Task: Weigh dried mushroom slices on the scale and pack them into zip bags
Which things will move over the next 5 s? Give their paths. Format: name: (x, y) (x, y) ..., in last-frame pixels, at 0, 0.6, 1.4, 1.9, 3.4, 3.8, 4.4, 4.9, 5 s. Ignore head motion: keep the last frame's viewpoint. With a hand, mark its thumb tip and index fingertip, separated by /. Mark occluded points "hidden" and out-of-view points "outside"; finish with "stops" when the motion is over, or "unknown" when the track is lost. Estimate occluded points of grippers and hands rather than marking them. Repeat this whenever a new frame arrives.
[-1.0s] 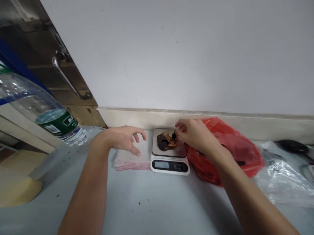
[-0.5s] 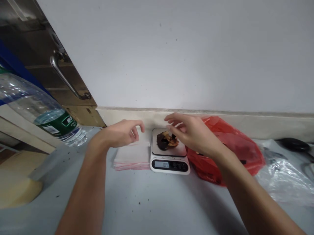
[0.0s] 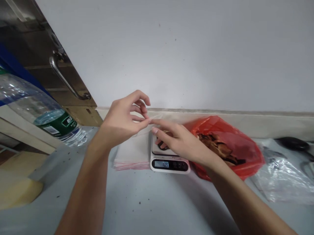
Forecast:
dark dried mushroom slices: (162, 143) (164, 140) (166, 137) (170, 135) (168, 139) (148, 130) (170, 146) (169, 142) (168, 142)
clear zip bag: (143, 132) (155, 133) (144, 139) (151, 140) (148, 127) (156, 128) (169, 135) stops
left hand: (152, 119)/(148, 109) (165, 157)/(165, 112) (147, 153)/(148, 131) (154, 154)/(154, 132) (152, 139)/(153, 118) (161, 141)/(163, 115) (162, 121)/(161, 115) (163, 116)/(160, 120) (165, 116)/(163, 121)
right hand: (151, 130)/(146, 133) (162, 138)/(158, 133) (162, 144)/(163, 139) (166, 141)/(165, 139) (173, 140)/(166, 143) (174, 122)/(163, 118) (175, 123)/(185, 127) (176, 121)/(179, 124) (174, 119)/(176, 124)

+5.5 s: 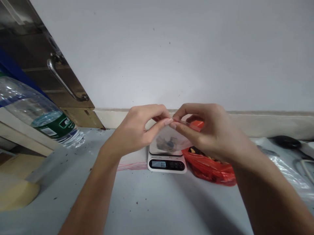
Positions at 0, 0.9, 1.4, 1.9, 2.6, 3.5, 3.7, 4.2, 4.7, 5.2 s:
dark dried mushroom slices: (168, 143) (159, 138) (164, 140) (252, 106) hidden hidden hidden hidden hidden hidden
clear zip bag: (169, 136) (159, 131) (172, 132) outside hidden outside stops
left hand: (170, 119)/(168, 128) (149, 114)/(148, 121) (173, 114)/(173, 121) (212, 147)/(210, 156) (187, 142)/(187, 151) (183, 143)/(180, 155) (183, 142)/(180, 154) (181, 141)/(178, 152) (183, 142)/(181, 153) (182, 143)/(182, 153)
right hand: (164, 122)/(173, 131) (178, 121)/(189, 126) (172, 138)/(172, 135) (280, 115)/(257, 109) (234, 141)/(224, 141) (212, 139)/(208, 141) (211, 127)/(210, 127) (236, 117)/(220, 118) (217, 120)/(215, 123) (207, 144)/(205, 146)

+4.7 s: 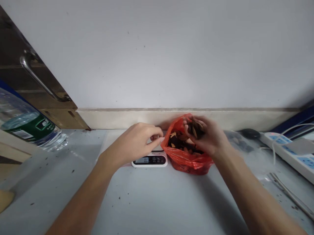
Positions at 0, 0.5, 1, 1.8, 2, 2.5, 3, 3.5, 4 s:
pale and brown dried mushroom slices: (195, 130) hidden hidden hidden hidden hidden hidden (185, 124) (190, 132)
left hand: (159, 138)/(157, 148) (159, 139)/(159, 148) (159, 139)/(158, 150) (158, 140)/(158, 149) (158, 140)/(158, 149) (159, 141)/(159, 150) (158, 142)/(159, 150) (157, 140)/(158, 148) (160, 129)/(165, 125)
right hand: (190, 117)/(189, 120) (184, 139)/(183, 141) (180, 143)/(181, 136) (189, 144)/(180, 140) (184, 141)/(180, 137) (190, 139)/(182, 137) (188, 144)/(179, 143) (181, 122)/(175, 121) (179, 121)/(181, 129)

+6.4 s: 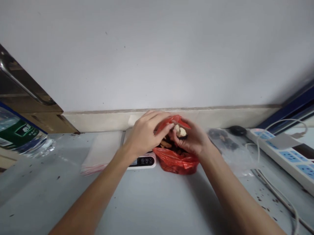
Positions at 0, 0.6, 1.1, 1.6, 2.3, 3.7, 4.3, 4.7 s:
pale and brown dried mushroom slices: (181, 132) (179, 132) (176, 134) (168, 132) (131, 140) (132, 146) stops
left hand: (170, 124)/(174, 118) (134, 128)/(137, 132) (130, 129)/(134, 133) (123, 139)/(126, 140) (109, 145)/(114, 140) (97, 154)/(101, 157) (101, 153)/(105, 157) (110, 152)/(113, 157)
right hand: (177, 119)/(174, 118) (176, 122)/(173, 120) (173, 123)/(173, 121) (159, 123)/(164, 121) (128, 139)/(132, 137) (148, 133)/(157, 134) (177, 143)/(178, 147) (179, 140)/(178, 142)

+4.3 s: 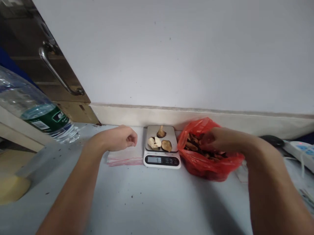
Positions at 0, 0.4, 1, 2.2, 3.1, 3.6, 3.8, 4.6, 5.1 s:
pale and brown dried mushroom slices: (159, 141) (159, 141) (159, 141) (159, 141) (159, 141) (159, 141) (159, 141) (157, 138) (158, 134)
clear zip bag: hidden hidden hidden (126, 146) (148, 130) (148, 132) (139, 130) (140, 137) (141, 136)
left hand: (128, 146)/(130, 150) (136, 146)/(138, 151) (136, 146)/(137, 151) (114, 147)/(122, 144) (149, 124)/(144, 113) (161, 150)/(159, 117) (149, 146)/(145, 117) (148, 152)/(148, 131) (147, 150)/(146, 129)
right hand: (207, 146)/(211, 150) (205, 142)/(206, 144) (204, 133)/(193, 129) (169, 127)/(169, 131) (153, 130)/(159, 138) (152, 123)/(156, 131) (159, 132)/(161, 124) (152, 146)/(157, 128) (159, 138)/(158, 137)

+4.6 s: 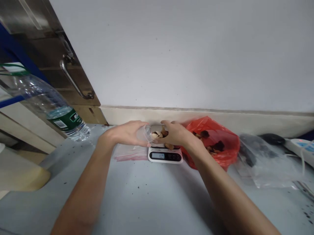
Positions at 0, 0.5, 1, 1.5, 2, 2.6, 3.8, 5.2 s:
pale and brown dried mushroom slices: (160, 134) (161, 130) (156, 129) (156, 129) (156, 129) (155, 129) (159, 128) (174, 142)
clear zip bag: (145, 134) (146, 134) (146, 133) (149, 125) (147, 130) (142, 130) (163, 123) (175, 134)
brown dried mushroom slice: (169, 146) (169, 146) (169, 146) (169, 146) (164, 137) hidden hidden hidden
left hand: (152, 146)/(152, 129) (152, 145)/(150, 128) (155, 145)/(155, 129) (156, 134)/(152, 114) (153, 140)/(150, 120) (147, 138)/(143, 122) (151, 118)/(151, 119) (163, 121)/(157, 126)
right hand: (156, 142)/(160, 127) (162, 135)/(161, 134) (166, 129)/(162, 130) (163, 120)/(160, 118) (174, 138)/(168, 139) (160, 133)/(153, 130) (164, 125)/(181, 128) (179, 120)/(186, 126)

